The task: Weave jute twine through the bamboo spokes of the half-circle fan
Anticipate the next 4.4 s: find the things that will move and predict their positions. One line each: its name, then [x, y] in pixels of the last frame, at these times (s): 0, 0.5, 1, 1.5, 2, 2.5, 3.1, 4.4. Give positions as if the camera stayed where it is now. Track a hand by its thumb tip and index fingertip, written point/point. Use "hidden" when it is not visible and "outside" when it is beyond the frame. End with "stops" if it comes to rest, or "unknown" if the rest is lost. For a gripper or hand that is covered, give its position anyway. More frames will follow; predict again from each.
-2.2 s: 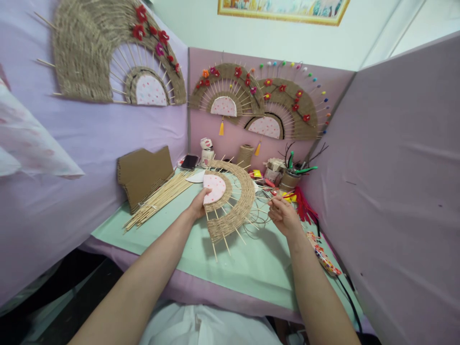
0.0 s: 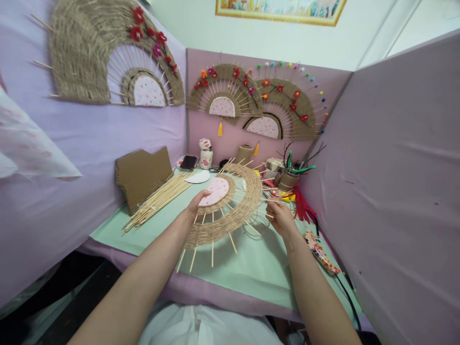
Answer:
half-circle jute and bamboo fan: [229, 203] [230, 206] [230, 207] [232, 208] [234, 206] [233, 209] [234, 214] [231, 219]
loose jute twine strand: [257, 220] [262, 217] [264, 215] [268, 213] [268, 211] [268, 213] [273, 210] [276, 206]
left hand: [211, 193]/[220, 197] [214, 196]/[224, 199] [215, 197]/[225, 201] [215, 199]/[225, 203] [215, 193]/[226, 198] [218, 196]/[224, 192] [220, 201]/[225, 196] [222, 205]/[226, 203]
right hand: [267, 200]/[269, 203] [277, 194]/[280, 203] [285, 193]/[285, 202] [278, 195]/[281, 201] [266, 200]/[269, 204] [268, 198]/[267, 201] [276, 198]/[273, 199] [280, 197]/[278, 197]

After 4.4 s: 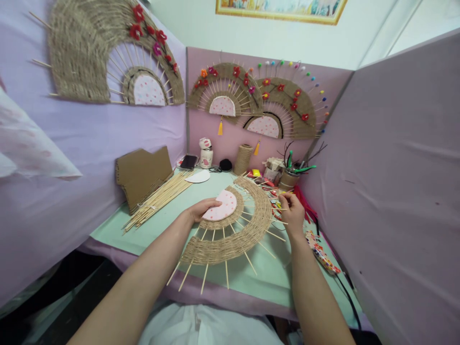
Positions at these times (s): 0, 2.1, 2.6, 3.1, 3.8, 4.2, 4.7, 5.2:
half-circle jute and bamboo fan: [231, 218] [220, 190] [225, 194] [223, 191] [219, 181] stops
loose jute twine strand: [276, 206] hidden [267, 212] [266, 212] [266, 212] [265, 212] [266, 213] [265, 216]
left hand: [222, 205]/[227, 203] [212, 191]/[222, 188] [225, 199]/[222, 194] [225, 199]/[223, 192] [221, 194]/[222, 188] stops

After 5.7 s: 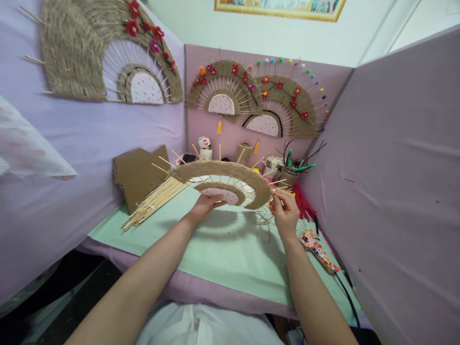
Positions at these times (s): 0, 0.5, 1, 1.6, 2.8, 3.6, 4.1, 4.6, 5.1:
half-circle jute and bamboo fan: [222, 182] [223, 183] [221, 180] [219, 185] [218, 177] [217, 174] [216, 172] stops
left hand: [222, 196]/[223, 191] [223, 197]/[224, 192] [221, 195]/[222, 189] [225, 199]/[225, 194] [218, 195]/[220, 188] [216, 192]/[218, 187] [213, 190]/[215, 185] [212, 188]/[212, 184] [212, 187]/[211, 184]

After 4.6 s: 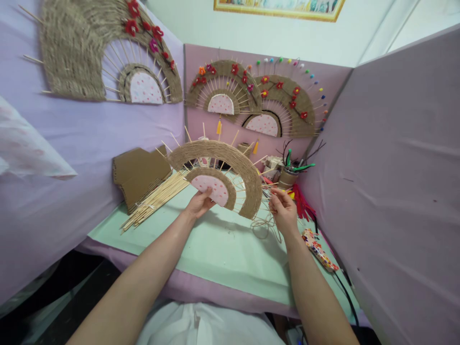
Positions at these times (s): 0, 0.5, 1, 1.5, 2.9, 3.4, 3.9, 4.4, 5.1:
left hand: [212, 188]/[212, 184] [211, 187]/[211, 183] [212, 187]/[211, 183] [211, 186]/[209, 182] [209, 185]/[207, 182] [208, 185]/[208, 181] [214, 192]/[219, 189] stops

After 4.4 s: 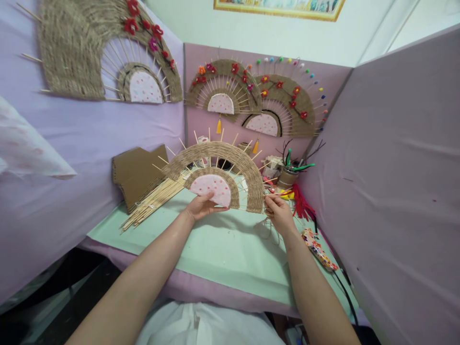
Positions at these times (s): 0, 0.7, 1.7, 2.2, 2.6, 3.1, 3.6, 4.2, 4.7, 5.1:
left hand: [214, 192]/[219, 190] [214, 192]/[218, 189] [211, 189]/[216, 186] [209, 188]/[215, 185] [211, 188]/[214, 185] [213, 188]/[215, 186] [214, 188]/[215, 187] [212, 187]/[214, 185] stops

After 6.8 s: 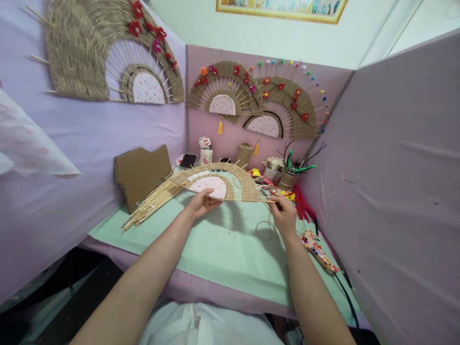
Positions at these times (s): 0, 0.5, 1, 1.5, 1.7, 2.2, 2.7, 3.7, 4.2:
half-circle jute and bamboo fan: [216, 179] [216, 181] [216, 183] [215, 183] [215, 184] [219, 186] [220, 183] [224, 188] [229, 188]
right hand: [268, 200]/[269, 204] [270, 200]/[273, 204] [268, 201]/[267, 204] [261, 205]/[263, 210] [263, 204]/[261, 208] [268, 202]/[257, 205] [272, 202]/[262, 197] [260, 206]/[255, 204] [271, 200]/[266, 196]

